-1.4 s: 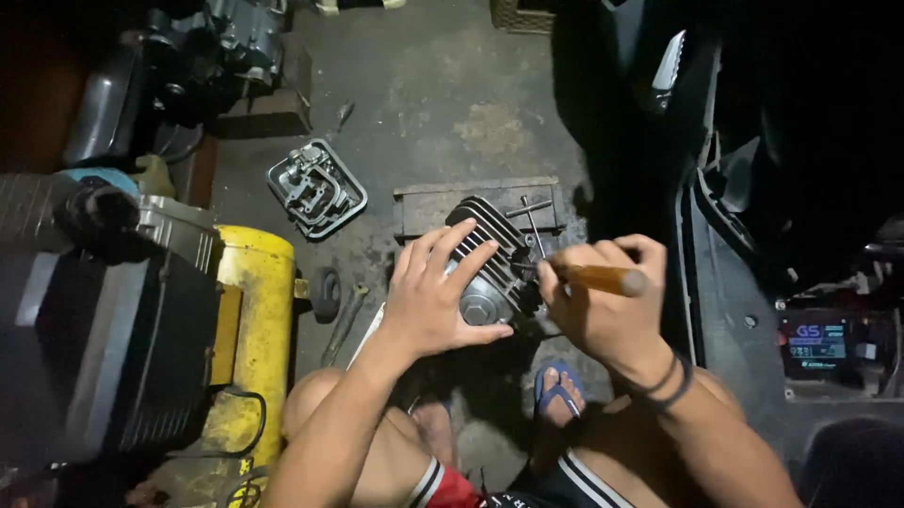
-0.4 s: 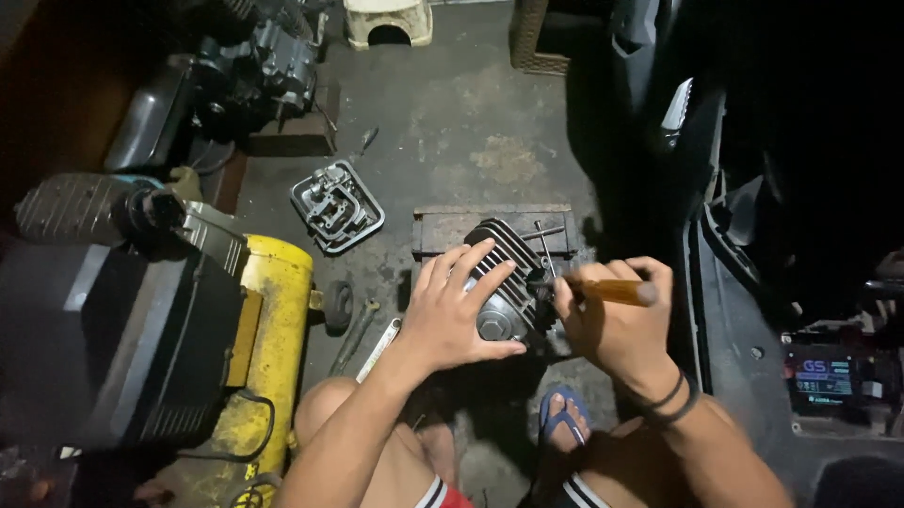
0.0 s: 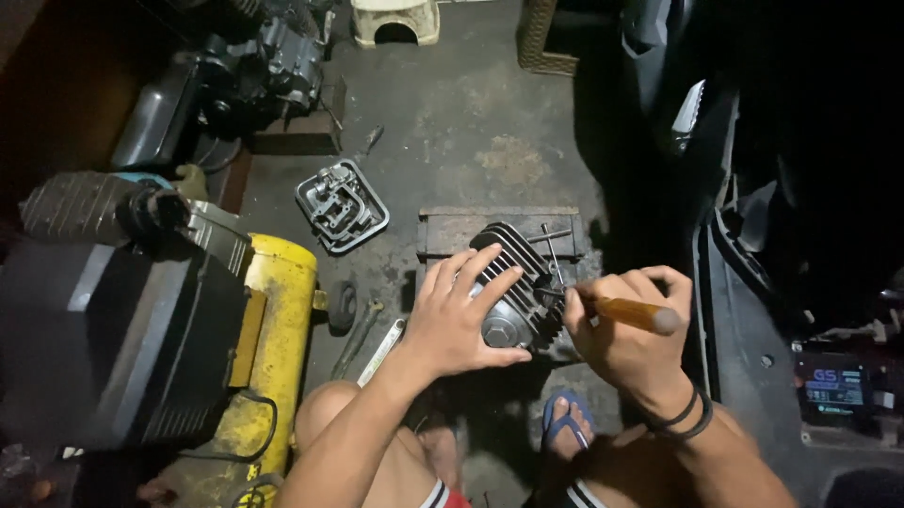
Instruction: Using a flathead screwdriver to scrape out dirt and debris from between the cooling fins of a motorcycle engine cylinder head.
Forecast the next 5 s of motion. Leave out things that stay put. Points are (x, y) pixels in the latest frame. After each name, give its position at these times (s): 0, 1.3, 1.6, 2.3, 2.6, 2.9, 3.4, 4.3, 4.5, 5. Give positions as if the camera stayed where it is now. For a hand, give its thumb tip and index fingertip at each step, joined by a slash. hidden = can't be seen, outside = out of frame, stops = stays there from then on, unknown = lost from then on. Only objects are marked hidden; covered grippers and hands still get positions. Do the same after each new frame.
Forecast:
flathead screwdriver with amber handle: (602, 306) (584, 297) (590, 293) (616, 308) (682, 278) (682, 274) (733, 294) (668, 303) (660, 310) (651, 327)
right hand: (576, 285)/(580, 295) (558, 280)/(569, 293) (567, 276)/(578, 296) (580, 289)/(588, 289) (641, 263)/(632, 260) (637, 259)/(630, 248) (670, 274)/(654, 270) (614, 293)/(608, 288) (584, 290)/(581, 288) (580, 297)/(580, 297)

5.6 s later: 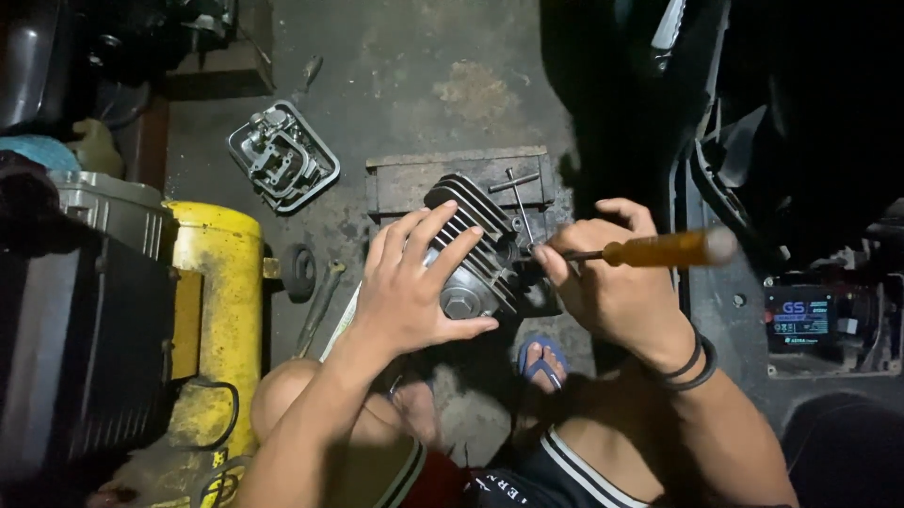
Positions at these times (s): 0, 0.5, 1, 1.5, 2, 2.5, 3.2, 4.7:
flathead screwdriver with amber handle: (616, 254) (671, 193) (663, 205) (606, 278) (588, 293) (557, 281) (562, 290) (615, 271)
right hand: (545, 248)/(551, 255) (585, 218)/(575, 231) (572, 218)/(570, 225) (531, 265)/(540, 264) (524, 248)/(539, 259) (510, 244)/(536, 261) (516, 245)/(532, 255) (547, 237)/(562, 261)

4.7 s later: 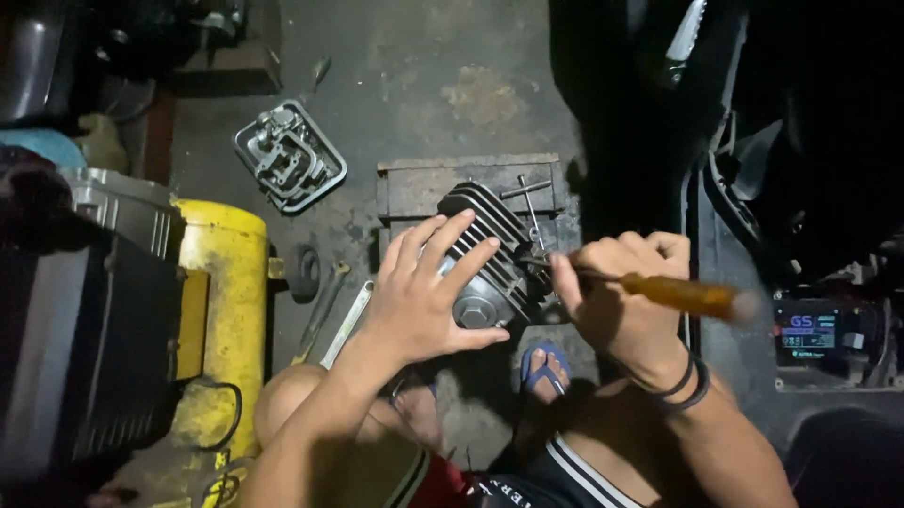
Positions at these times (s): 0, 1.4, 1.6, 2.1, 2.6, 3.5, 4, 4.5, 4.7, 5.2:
flathead screwdriver with amber handle: (631, 284) (630, 338) (627, 327) (625, 295) (625, 275) (619, 284) (583, 286) (618, 285) (652, 287) (588, 295)
right hand: (562, 246)/(577, 271) (555, 290)/(544, 283) (552, 290)/(547, 281) (551, 267)/(555, 267) (552, 264)/(561, 263) (549, 272)/(557, 265) (540, 267)/(549, 268) (558, 258)/(563, 265) (567, 264)/(568, 264) (541, 271)/(548, 270)

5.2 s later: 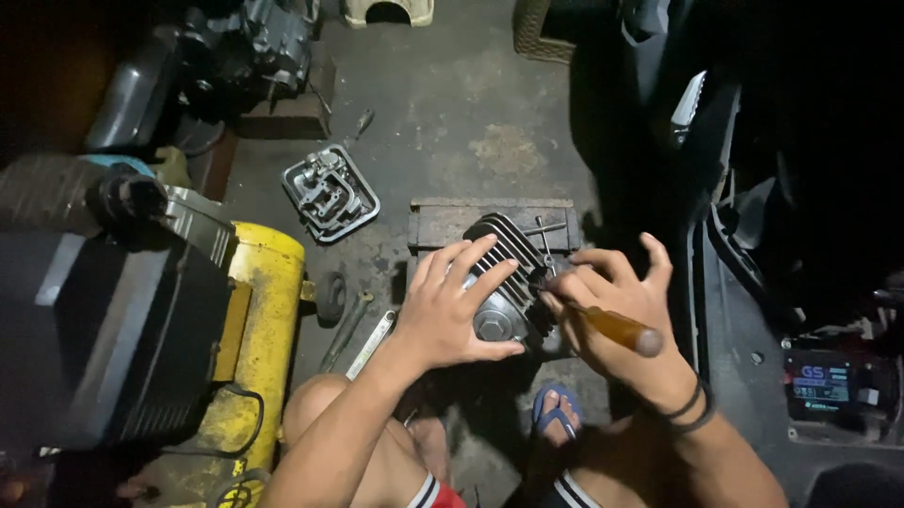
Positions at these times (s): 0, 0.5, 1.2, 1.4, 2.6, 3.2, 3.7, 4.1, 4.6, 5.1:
flathead screwdriver with amber handle: (593, 316) (602, 318) (598, 337) (621, 320) (773, 270) (705, 264) (708, 273) (723, 289) (702, 306) (726, 326)
right hand: (551, 293)/(558, 293) (557, 294)/(565, 300) (563, 304)/(572, 304) (571, 290)/(569, 299) (655, 252)/(646, 247) (614, 252)/(605, 244) (616, 256)/(608, 246) (626, 265)/(617, 248) (604, 281)/(593, 271) (616, 288)/(606, 279)

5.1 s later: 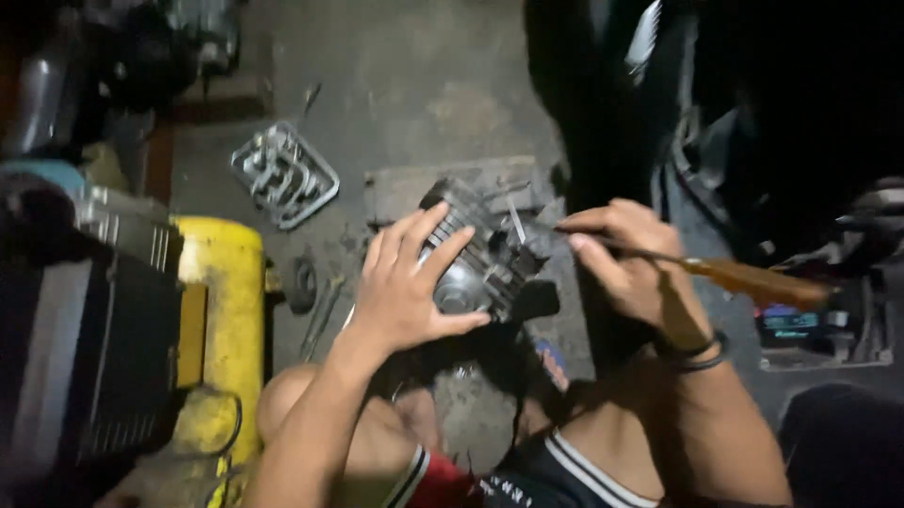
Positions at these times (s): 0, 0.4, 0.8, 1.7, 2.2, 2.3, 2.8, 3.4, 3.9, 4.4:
flathead screwdriver with amber handle: (692, 265) (694, 285) (614, 305) (591, 304) (562, 287) (577, 286) (556, 280) (552, 296) (601, 302) (569, 293)
right hand: (578, 239)/(567, 230) (562, 249)/(557, 242) (524, 277)/(520, 264) (521, 280)/(534, 268) (502, 271)/(520, 265) (511, 270)/(530, 265) (503, 276)/(513, 254) (499, 281)/(512, 263) (522, 268)/(533, 268) (503, 268)/(515, 259)

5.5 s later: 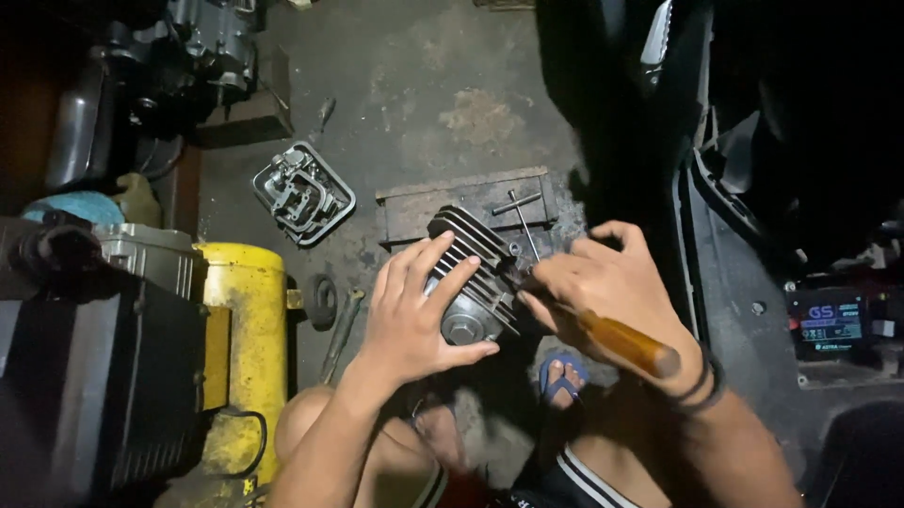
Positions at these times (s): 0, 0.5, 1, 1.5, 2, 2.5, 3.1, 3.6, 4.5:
flathead screwdriver with amber handle: (588, 322) (581, 311) (574, 309) (562, 314) (560, 318) (577, 300) (564, 320) (581, 354) (692, 324)
right hand: (535, 297)/(554, 292) (526, 290)/(547, 287) (518, 289)/(533, 281) (520, 292)/(535, 282) (516, 289)/(534, 275) (522, 289)/(546, 287) (519, 295)/(535, 291) (527, 311)/(548, 304) (591, 280)/(592, 260)

